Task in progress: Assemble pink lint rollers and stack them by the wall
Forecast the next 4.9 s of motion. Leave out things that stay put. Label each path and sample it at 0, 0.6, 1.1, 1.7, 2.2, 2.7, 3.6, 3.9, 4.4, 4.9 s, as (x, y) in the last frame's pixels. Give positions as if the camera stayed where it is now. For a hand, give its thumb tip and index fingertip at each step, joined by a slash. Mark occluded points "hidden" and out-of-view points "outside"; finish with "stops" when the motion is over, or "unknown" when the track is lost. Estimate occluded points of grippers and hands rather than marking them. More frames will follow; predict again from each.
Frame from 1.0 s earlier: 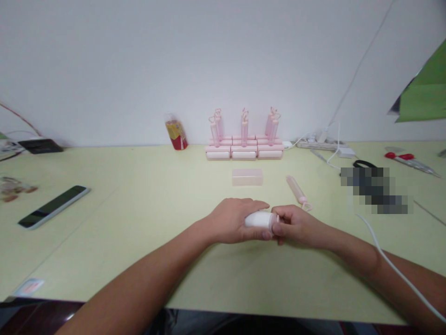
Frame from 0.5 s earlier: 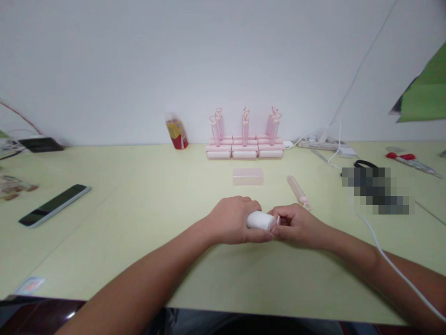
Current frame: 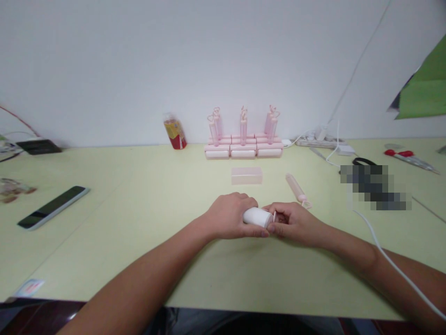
left hand: (268, 237)/(255, 216) (270, 237)/(257, 218) (269, 236)/(257, 217) (270, 235)/(256, 217) (272, 230)/(256, 216) (269, 233)/(257, 215) (265, 230)/(253, 211) stops
right hand: (266, 229)/(266, 226) (267, 229)/(271, 231) (266, 229)/(271, 230) (266, 228)/(270, 230) (267, 223)/(276, 232) (266, 225)/(274, 231) (266, 229)/(268, 221) stops

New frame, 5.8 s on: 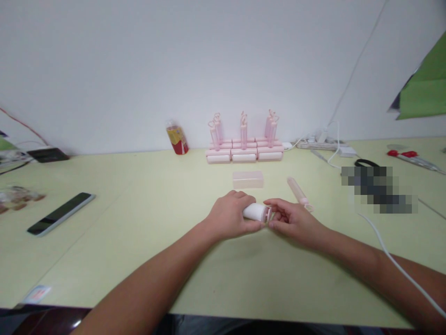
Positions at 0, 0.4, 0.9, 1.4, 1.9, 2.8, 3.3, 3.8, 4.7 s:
white and pink lint roller head: (254, 212) (252, 203) (237, 201) (242, 205) (244, 208) (248, 209) (248, 209) (249, 199) (250, 196)
pink lint roller handle: (298, 192) (298, 192) (276, 195) (274, 214) (273, 216) (274, 218) (275, 218) (275, 209) (279, 207)
translucent pink roller cover: (248, 180) (248, 180) (248, 180) (248, 180) (248, 180) (248, 180) (248, 180) (249, 176) (238, 182)
left hand: (262, 226)/(255, 209) (262, 212)/(253, 202) (244, 184)/(243, 193) (252, 191)/(247, 197) (257, 196)/(250, 199) (259, 198)/(254, 198) (261, 198)/(255, 199) (243, 174)/(242, 182) (240, 183)/(241, 183)
right hand: (270, 223)/(263, 207) (282, 199)/(279, 190) (284, 204)/(275, 193) (275, 222)/(264, 214) (275, 224)/(264, 214) (276, 225)/(266, 217) (275, 226)/(265, 218) (276, 216)/(268, 209) (275, 213)/(267, 207)

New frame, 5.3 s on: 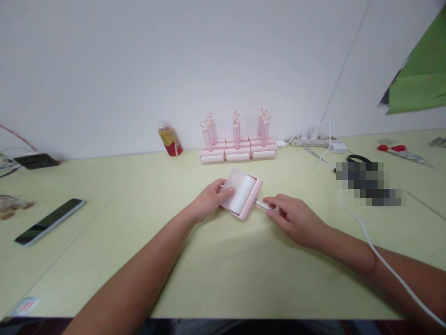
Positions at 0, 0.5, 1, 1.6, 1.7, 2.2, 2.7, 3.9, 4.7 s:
white and pink lint roller head: (245, 196) (245, 197) (248, 195) (247, 187) (243, 181) (238, 160) stops
pink lint roller handle: (270, 207) (269, 208) (270, 208) (268, 195) (242, 166) (237, 141) stops
translucent pink roller cover: (233, 187) (237, 192) (244, 191) (242, 188) (244, 186) (239, 165) stops
left hand: (235, 189)/(235, 186) (241, 193)/(239, 190) (243, 190)/(241, 186) (241, 195)/(243, 177) (238, 188)/(237, 174) (235, 163)/(234, 157) (236, 169)/(229, 151) (235, 200)/(225, 185) unknown
right hand: (270, 212)/(262, 206) (270, 213)/(262, 206) (269, 211)/(262, 204) (270, 200)/(264, 196) (269, 200)/(264, 196) (263, 212)/(259, 208) (262, 213)/(258, 209) (266, 212)/(265, 195) (266, 213)/(264, 196)

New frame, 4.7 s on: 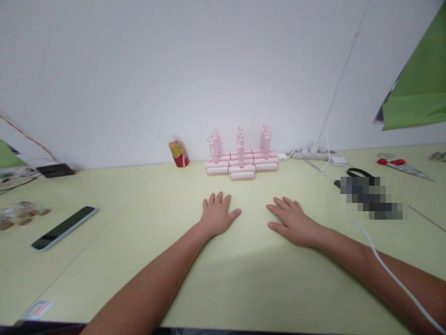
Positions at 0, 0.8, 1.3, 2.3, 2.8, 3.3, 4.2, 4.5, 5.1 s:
pink lint roller frame with handle: (266, 156) (266, 156) (266, 156) (266, 156) (265, 154) (276, 168) (287, 187) (282, 191) (262, 200)
translucent pink roller cover: (266, 167) (266, 167) (266, 167) (266, 167) (261, 170) (268, 183) (241, 186) (245, 187) (245, 188)
white adhesive roll: hidden hidden hidden hidden hidden (269, 182) (276, 195) (272, 200) (244, 200)

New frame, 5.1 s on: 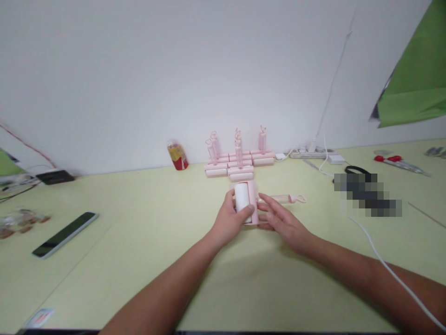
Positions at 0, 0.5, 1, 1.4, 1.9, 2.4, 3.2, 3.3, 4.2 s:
pink lint roller frame with handle: (260, 201) (253, 246) (245, 251) (246, 252) (250, 252) (255, 249) (257, 252) stops
white adhesive roll: (243, 201) (250, 221) (248, 226) (249, 226) (253, 224) (254, 216) (250, 211) (250, 210) (250, 206)
left hand: (253, 207)/(242, 190) (250, 236)/(260, 220) (250, 239)/(256, 225) (250, 238)/(258, 225) (254, 235)/(259, 222) (257, 228)/(257, 214) (249, 223)/(250, 206) (249, 221)/(248, 202) (246, 209)/(233, 198)
right hand: (266, 214)/(259, 195) (269, 216)/(269, 211) (263, 237)/(265, 222) (266, 238)/(268, 221) (272, 231)/(271, 219) (272, 225)/(274, 218) (267, 208)/(265, 192) (266, 208)/(261, 197) (266, 210)/(260, 203)

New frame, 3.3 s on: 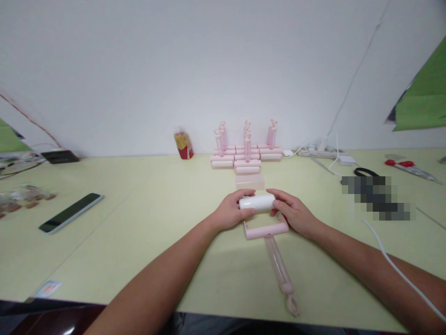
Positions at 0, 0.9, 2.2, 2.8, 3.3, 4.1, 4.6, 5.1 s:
white adhesive roll: (256, 203) (257, 199) (256, 199) (255, 198) (255, 197) (231, 175) (236, 170) (237, 172)
left hand: (256, 213)/(255, 194) (254, 201)/(240, 190) (252, 199)/(245, 202) (250, 198)/(243, 203) (250, 193)/(247, 197) (238, 181)/(228, 161) (242, 178)/(236, 159) (243, 182)/(231, 159)

